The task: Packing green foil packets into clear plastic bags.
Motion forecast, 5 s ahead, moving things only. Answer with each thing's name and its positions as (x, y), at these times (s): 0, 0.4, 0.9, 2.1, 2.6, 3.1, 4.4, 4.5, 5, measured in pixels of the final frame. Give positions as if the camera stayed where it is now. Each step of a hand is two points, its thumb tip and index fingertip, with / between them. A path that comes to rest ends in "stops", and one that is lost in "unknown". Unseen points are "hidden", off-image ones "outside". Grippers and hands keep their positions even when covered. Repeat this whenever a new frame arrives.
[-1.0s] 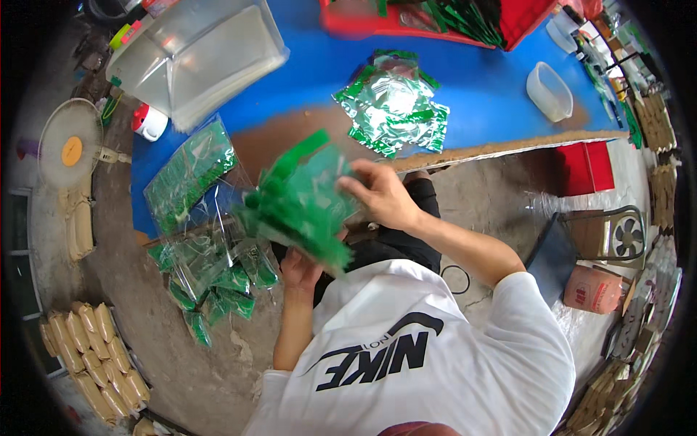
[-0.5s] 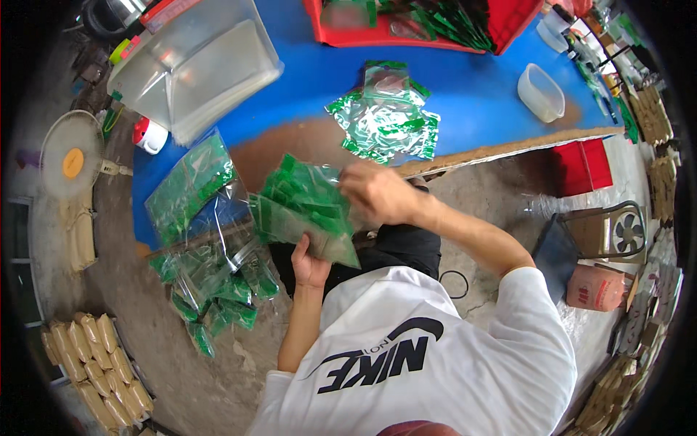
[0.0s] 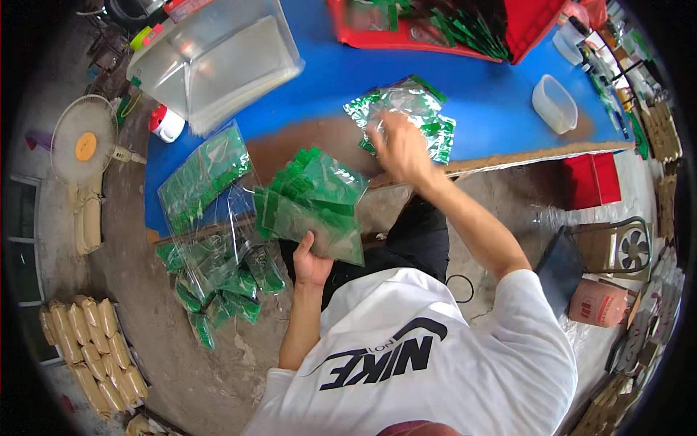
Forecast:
stack of green foil packets: (313, 205) (302, 214) (304, 196) (306, 135) (314, 130) (312, 140) (330, 144) (329, 140) (304, 167)
small pile of loose green foil packets: (405, 118) (405, 118) (416, 80) (424, 85) stops
single green foil packet: (387, 118) (333, 179) (325, 160) hidden hidden hidden hidden hidden hidden
left hand: (308, 234)/(314, 214) (298, 248)/(302, 227) (292, 238)/(301, 214) (317, 155)/(305, 132) (318, 159)/(309, 139) (322, 159)/(302, 128) (345, 170)/(320, 126) (344, 171)/(318, 128) (305, 201)/(304, 163)
right hand: (367, 132)/(376, 122) (332, 188)/(339, 190) (395, 107)/(404, 86) (301, 129)/(306, 91) (355, 130)/(353, 120) (336, 154)/(334, 122) (344, 184)/(334, 123) (344, 179)/(335, 122) (343, 163)/(343, 149)

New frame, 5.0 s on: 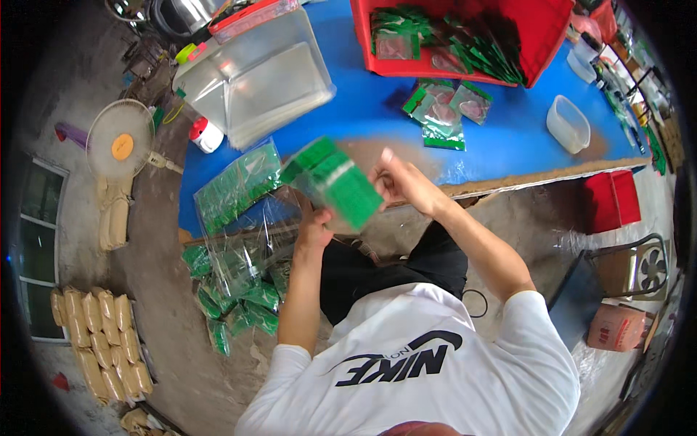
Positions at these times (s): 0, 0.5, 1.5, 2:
stack of green foil packets: (333, 183) (359, 205) (392, 145) (360, 176)
clear plastic bag with a row of green packets: (243, 197) (243, 197) (249, 203) (271, 191)
left hand: (333, 214)/(333, 180) (289, 225)/(318, 176) (260, 244)/(258, 239) (320, 185)/(316, 179)
right hand: (369, 180)/(369, 169) (372, 211)/(382, 172) (393, 164)/(419, 122) (372, 175)/(378, 154)

